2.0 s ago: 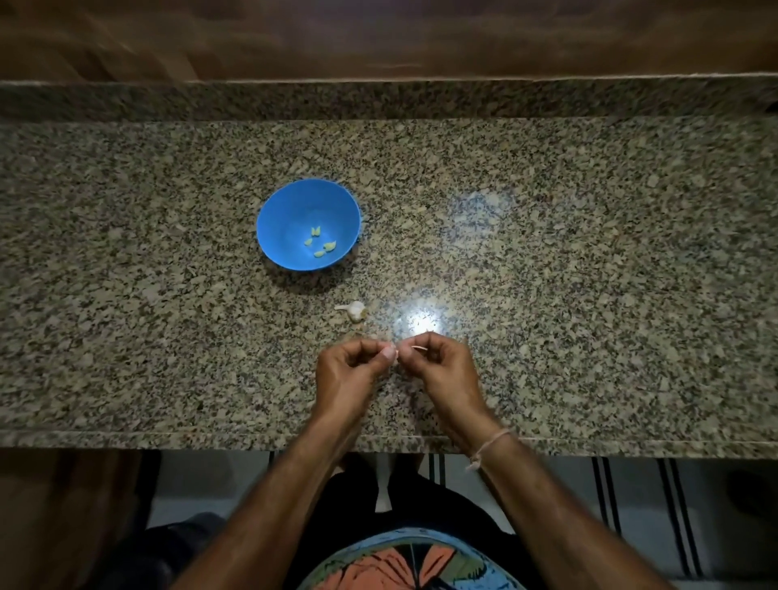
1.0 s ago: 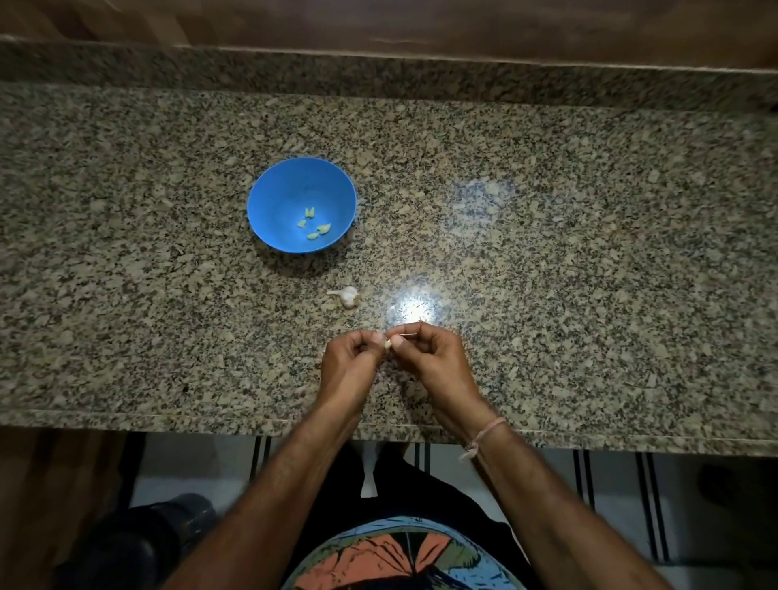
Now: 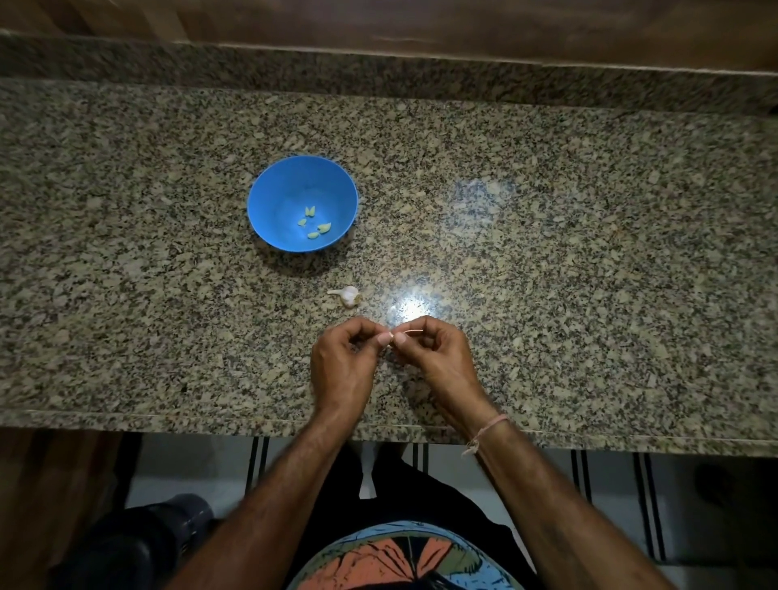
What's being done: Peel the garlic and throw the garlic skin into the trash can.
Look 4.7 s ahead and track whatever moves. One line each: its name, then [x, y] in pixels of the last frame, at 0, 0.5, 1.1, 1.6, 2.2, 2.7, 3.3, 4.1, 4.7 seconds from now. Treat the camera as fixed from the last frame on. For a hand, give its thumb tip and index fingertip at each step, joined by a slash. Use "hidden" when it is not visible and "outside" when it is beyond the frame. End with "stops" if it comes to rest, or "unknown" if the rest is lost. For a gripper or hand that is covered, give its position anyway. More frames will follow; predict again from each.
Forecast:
left hand: [388, 333]/[385, 334] [381, 330]/[382, 330] [384, 325]/[387, 335] [388, 321]/[391, 338] [391, 328]/[394, 347] [387, 320]/[396, 334] [374, 324]/[380, 334] [377, 328]/[378, 327] [382, 329]/[385, 328]
right hand: [396, 337]/[397, 334] [391, 338]/[393, 331] [399, 327]/[395, 339] [399, 320]/[395, 348] [400, 335]/[400, 359] [402, 323]/[400, 349] [382, 334]/[388, 322] [390, 329]/[392, 330] [399, 334]/[398, 331]

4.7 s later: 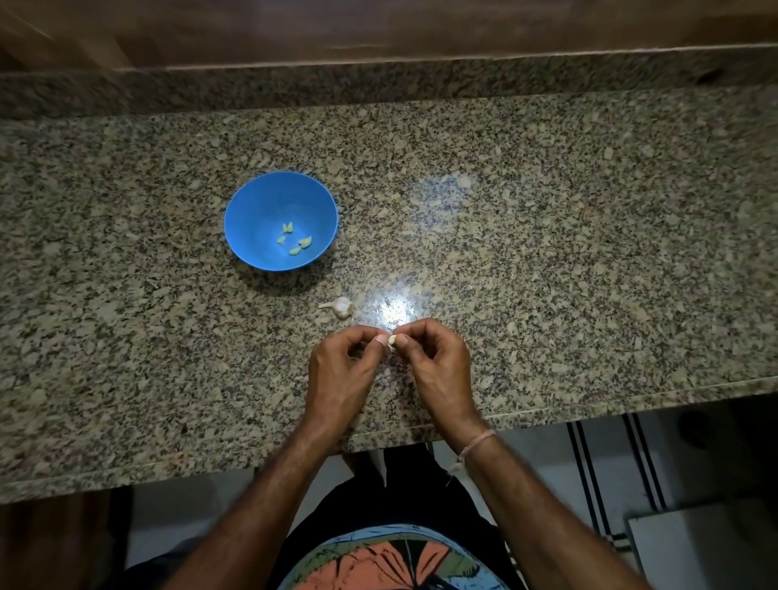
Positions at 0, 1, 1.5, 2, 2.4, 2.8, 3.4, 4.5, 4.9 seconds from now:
garlic clove: [391, 339] [388, 344] [388, 344] [389, 345] [405, 338] [402, 338] [403, 341] [416, 338] [383, 341]
left hand: [382, 335]/[385, 334] [382, 341]/[381, 346] [386, 339]/[383, 339] [381, 337]/[377, 342] [380, 337]/[379, 331] [399, 338]/[397, 332] [397, 339]/[392, 334] [378, 339]/[381, 334] [379, 345]/[375, 338]
right hand: [400, 337]/[398, 335] [395, 349]/[393, 334] [394, 346]/[393, 334] [389, 345]/[387, 334] [409, 343]/[408, 334] [406, 344]/[408, 334] [407, 350]/[407, 333] [416, 341]/[422, 338] [388, 344]/[393, 335]

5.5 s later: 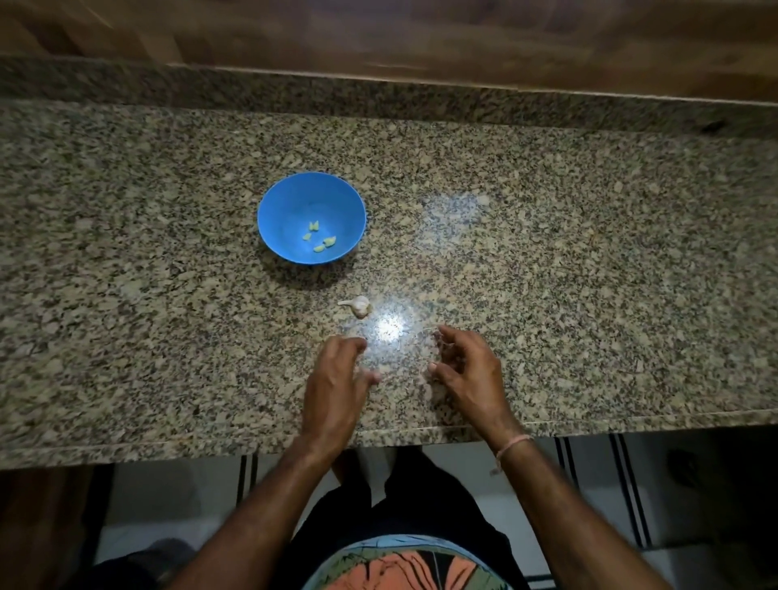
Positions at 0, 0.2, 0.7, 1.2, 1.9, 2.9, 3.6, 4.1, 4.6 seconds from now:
garlic clove: [347, 339] [330, 339] stops
garlic skin scraps: [388, 344] [391, 343] [398, 341] [377, 358] [361, 371] outside outside outside hidden
left hand: [376, 371]/[366, 345] [407, 356]/[394, 327] [387, 342]/[400, 341] [370, 355]/[376, 355] [362, 366]/[360, 369] outside outside outside outside
right hand: [432, 363]/[439, 325] [433, 361]/[438, 324] [431, 351]/[429, 311] [401, 347]/[390, 330] [384, 351]/[381, 350] outside outside outside outside

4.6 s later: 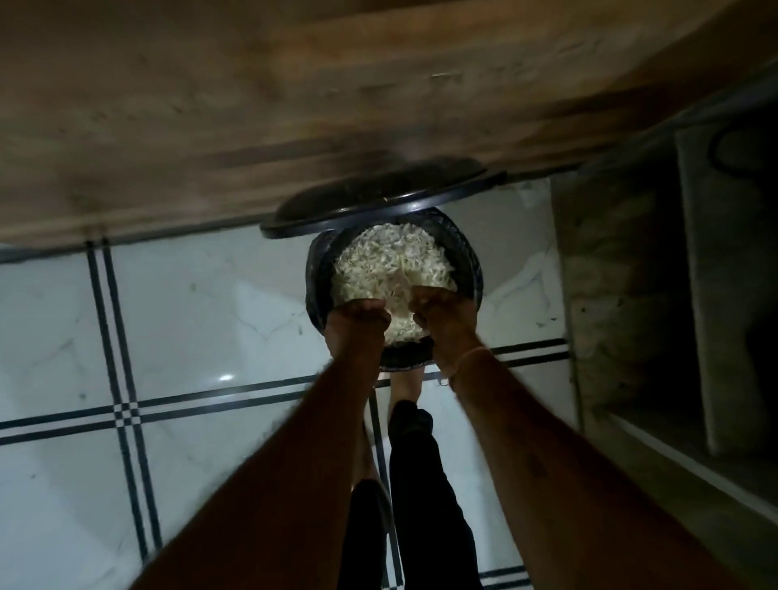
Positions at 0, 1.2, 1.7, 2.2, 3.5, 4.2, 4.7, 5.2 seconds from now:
left hand: [386, 316]/[387, 307] [521, 358]/[522, 322] unknown
right hand: [419, 310]/[410, 300] [526, 353]/[500, 320] unknown

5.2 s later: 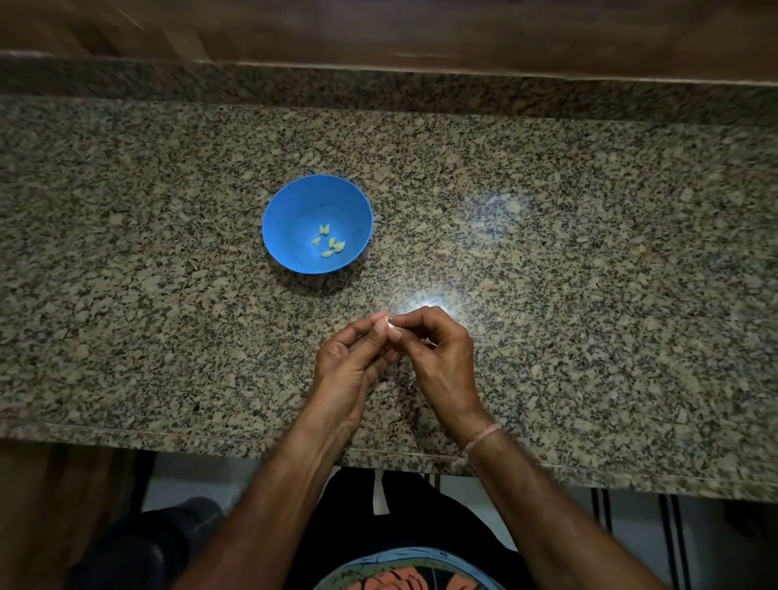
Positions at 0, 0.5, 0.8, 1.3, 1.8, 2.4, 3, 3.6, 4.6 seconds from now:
partial garlic bulb with stem: [387, 324] [389, 332] [386, 340] [383, 343] [379, 338] [354, 317] stops
left hand: [384, 325]/[388, 314] [390, 335]/[388, 325] [387, 340]/[388, 336] [382, 339]/[379, 339] [380, 335]/[377, 335] [391, 325]/[391, 328] [398, 333]/[400, 338] [379, 357]/[373, 340] [379, 384]/[365, 372]
right hand: [392, 327]/[395, 324] [396, 334]/[396, 334] [392, 339]/[394, 341] [389, 342]/[389, 342] [382, 336]/[380, 337] [393, 337]/[394, 334] [407, 331]/[405, 334] [417, 358]/[421, 367] [416, 352]/[419, 357]

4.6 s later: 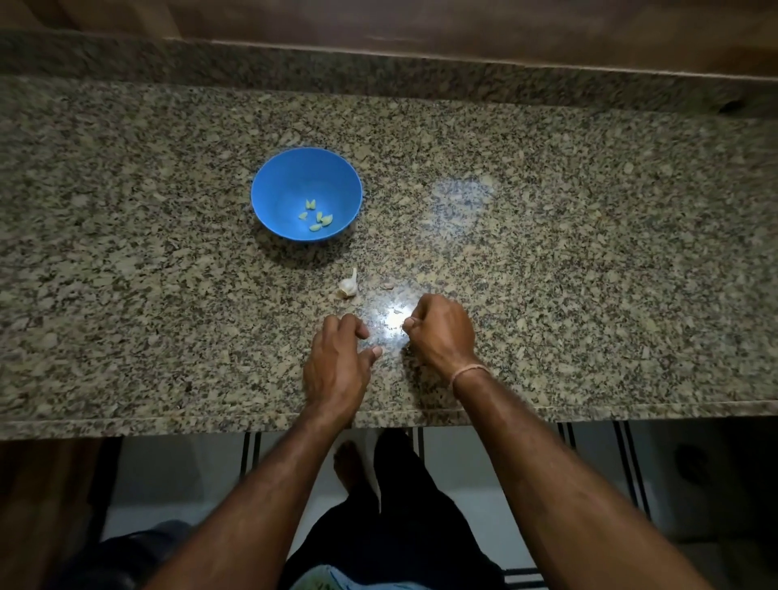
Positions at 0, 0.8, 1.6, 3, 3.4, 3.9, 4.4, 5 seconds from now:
garlic clove: hidden [399, 331] [401, 332] [405, 313] [402, 320] [398, 318] [409, 312] [404, 323]
small pinkish garlic clove: [405, 325] [389, 284] stops
left hand: [379, 347]/[365, 335] [396, 336]/[398, 333] [398, 333]/[399, 332] [377, 321]/[386, 319] [394, 313]/[391, 309] [392, 313]/[388, 310] [388, 327]/[386, 328] [396, 314]/[395, 317]
right hand: [410, 316]/[414, 320] [404, 334]/[406, 335] [405, 331]/[405, 330] [405, 319]/[406, 312] [407, 318]/[399, 321] [405, 322]/[404, 316] [411, 319]/[409, 311] [410, 325]/[410, 320]

